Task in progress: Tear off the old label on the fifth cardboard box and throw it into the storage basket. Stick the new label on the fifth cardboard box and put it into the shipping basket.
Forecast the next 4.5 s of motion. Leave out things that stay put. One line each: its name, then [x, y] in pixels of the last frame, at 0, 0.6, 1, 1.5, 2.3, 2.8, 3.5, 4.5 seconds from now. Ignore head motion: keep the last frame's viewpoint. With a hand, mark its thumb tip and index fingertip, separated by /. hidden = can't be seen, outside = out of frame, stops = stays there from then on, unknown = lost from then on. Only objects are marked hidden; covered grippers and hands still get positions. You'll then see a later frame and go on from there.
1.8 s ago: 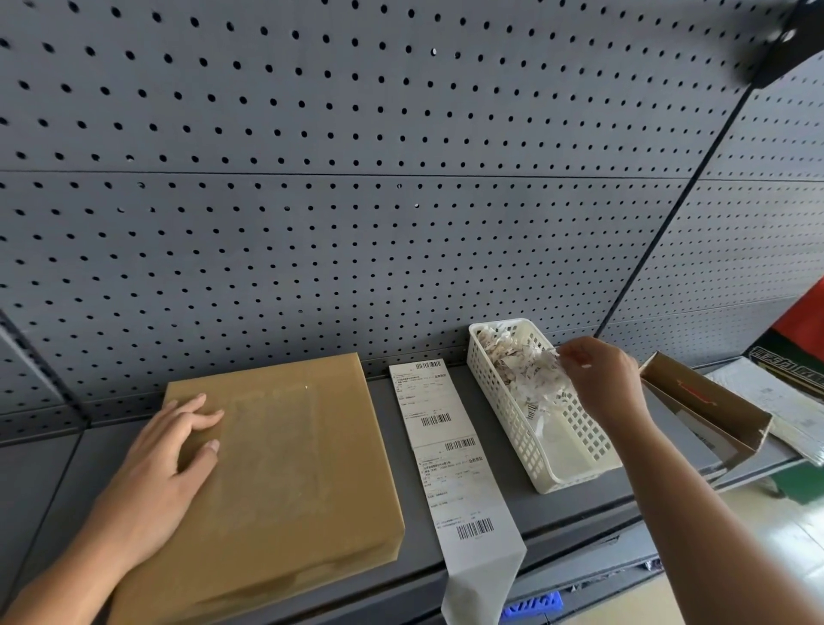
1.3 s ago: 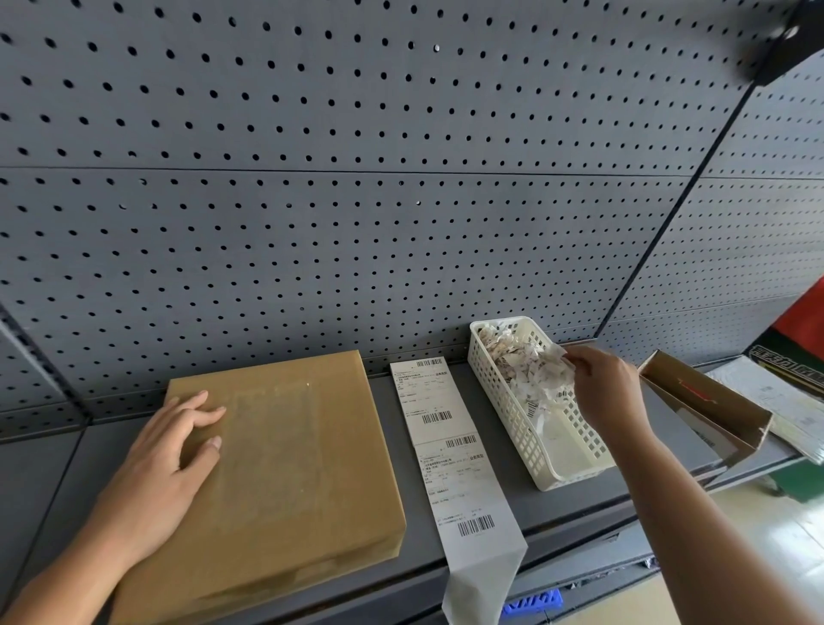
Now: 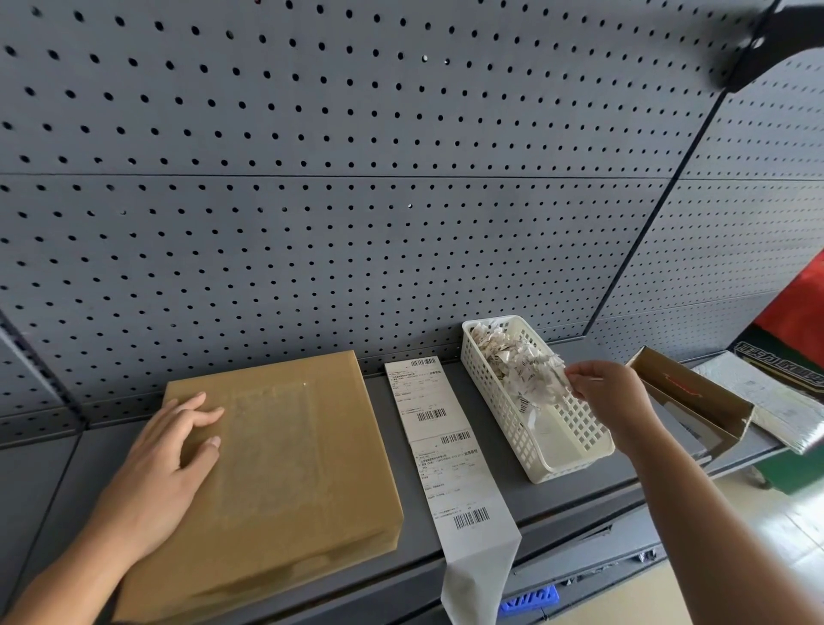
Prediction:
crumpled old label: [541, 379] [532, 373] [531, 371] [542, 370] [551, 372] [561, 368] stops
white shipping label: [462, 490] [462, 490] [462, 490] [462, 490] [462, 490] [462, 490] [462, 490] [467, 439]
left hand: [218, 436]/[228, 413] [217, 436]/[227, 411] [218, 436]/[230, 414] [219, 437]/[230, 416] [218, 436]/[229, 410] [221, 431]/[229, 416] [329, 485]/[339, 471] [412, 381]/[418, 381]
right hand: [575, 378]/[564, 377] [550, 368]/[546, 362] [558, 368]/[546, 368] [566, 362]/[562, 361] [580, 364]/[573, 367] [540, 390]/[533, 388] [440, 478]/[468, 424] [489, 408]/[482, 366]

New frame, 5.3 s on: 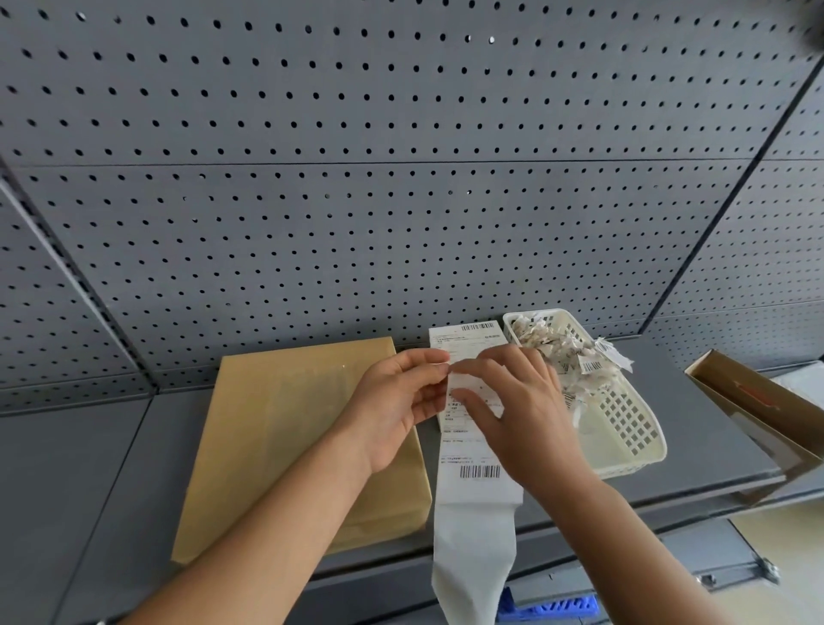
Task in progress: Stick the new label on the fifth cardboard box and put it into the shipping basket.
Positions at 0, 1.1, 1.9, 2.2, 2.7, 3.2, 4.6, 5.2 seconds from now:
white shipping label: [474, 436] [479, 426] [507, 432] [498, 422] [513, 410] [516, 401] [401, 380] [307, 397]
label strip with backing paper: [476, 474] [474, 475] [505, 494] [492, 487] [512, 484] [495, 483] [420, 464] [420, 464]
left hand: [447, 371]/[451, 360] [462, 379]/[468, 370] [493, 405]/[490, 369] [489, 398]/[486, 372] [498, 393]/[486, 364] [493, 428]/[487, 381] [383, 368]/[390, 366] [267, 371]/[279, 373]
right hand: [460, 387]/[459, 368] [489, 376]/[486, 372] [519, 370]/[511, 366] [526, 366]/[520, 363] [548, 356]/[538, 350] [554, 348]/[546, 343] [429, 324]/[412, 315] [368, 374]/[360, 392]

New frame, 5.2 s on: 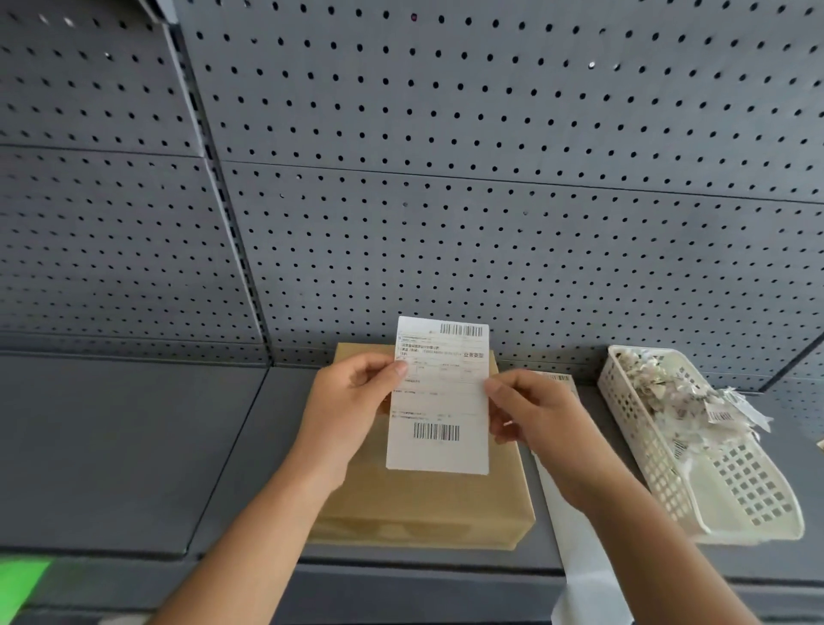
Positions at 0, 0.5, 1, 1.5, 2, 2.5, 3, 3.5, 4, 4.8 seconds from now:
white shipping label: [440, 394] [414, 404] [417, 406] [417, 413] stops
left hand: [402, 364]/[410, 367] [379, 387]/[389, 385] [384, 389]/[392, 389] [383, 391]/[382, 370] [389, 392]/[393, 359] [413, 392]/[412, 354] [406, 391]/[403, 351] [394, 392]/[384, 352] [401, 432]/[406, 379] [397, 443]/[395, 381]
right hand: [490, 383]/[479, 399] [454, 398]/[454, 411] [454, 399]/[453, 390] [456, 403]/[457, 382] [453, 398]/[451, 383] [420, 403]/[410, 364] [425, 400]/[422, 363] [453, 393]/[459, 360] [412, 434]/[406, 388] [436, 446]/[435, 398]

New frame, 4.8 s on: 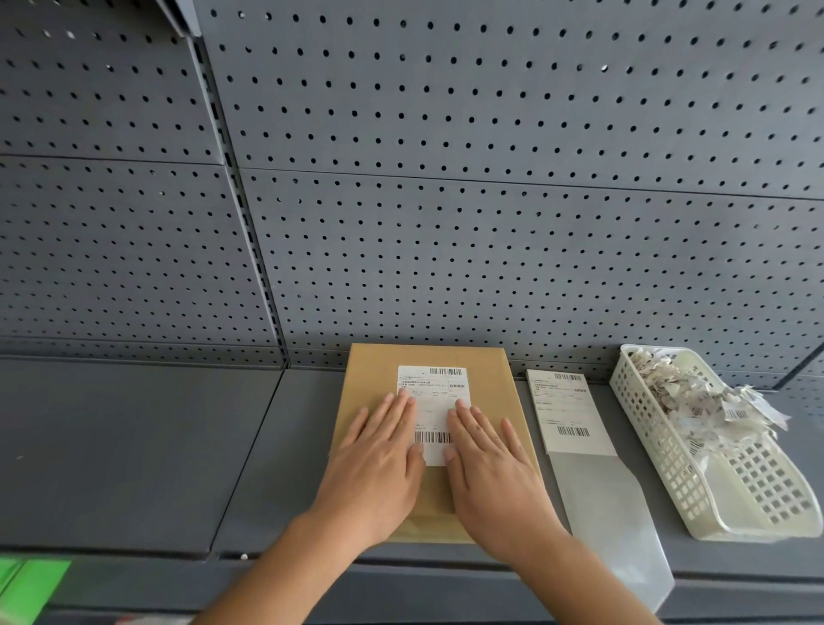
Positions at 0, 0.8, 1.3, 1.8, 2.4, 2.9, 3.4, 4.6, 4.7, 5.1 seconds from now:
brown cardboard box: [430, 436] [430, 436] [430, 436] [431, 434] [429, 424] [482, 428] [723, 512] outside hidden hidden
white shipping label: [434, 414] [434, 414] [434, 414] [432, 416] [431, 408] [488, 416] [753, 504] hidden hidden hidden
left hand: [418, 442]/[412, 382] [414, 478]/[396, 451] [397, 479]/[350, 409] [366, 432]/[337, 410] [367, 441]/[361, 410] [408, 440]/[410, 404] [621, 503]/[613, 459] outside outside unknown
right hand: [456, 445]/[452, 398] [439, 485]/[456, 456] [473, 488]/[500, 455] [503, 444]/[534, 426] [500, 452]/[499, 437] [567, 484]/[569, 463] outside unknown

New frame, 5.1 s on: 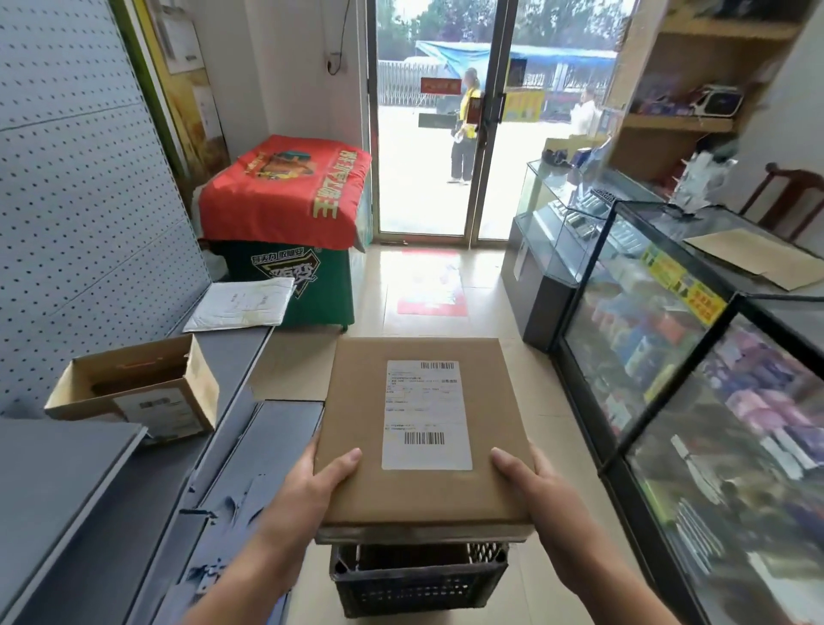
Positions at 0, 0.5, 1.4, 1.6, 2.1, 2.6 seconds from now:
brown cardboard box: [421, 429] [442, 434] [435, 505] [439, 504] [441, 506] [427, 523]
white shipping label: [425, 414] [445, 417] [429, 474] [431, 475] [433, 478] hidden
left hand: [359, 450]/[355, 432] [392, 449]/[386, 439] [381, 472]/[391, 507] [391, 459]/[396, 505] [392, 469]/[400, 503] [383, 486]/[387, 516]
right hand: [495, 452]/[494, 435] [504, 448]/[513, 424] [483, 487]/[481, 501] [484, 481]/[479, 496] [477, 473]/[473, 490] [459, 482]/[472, 500]

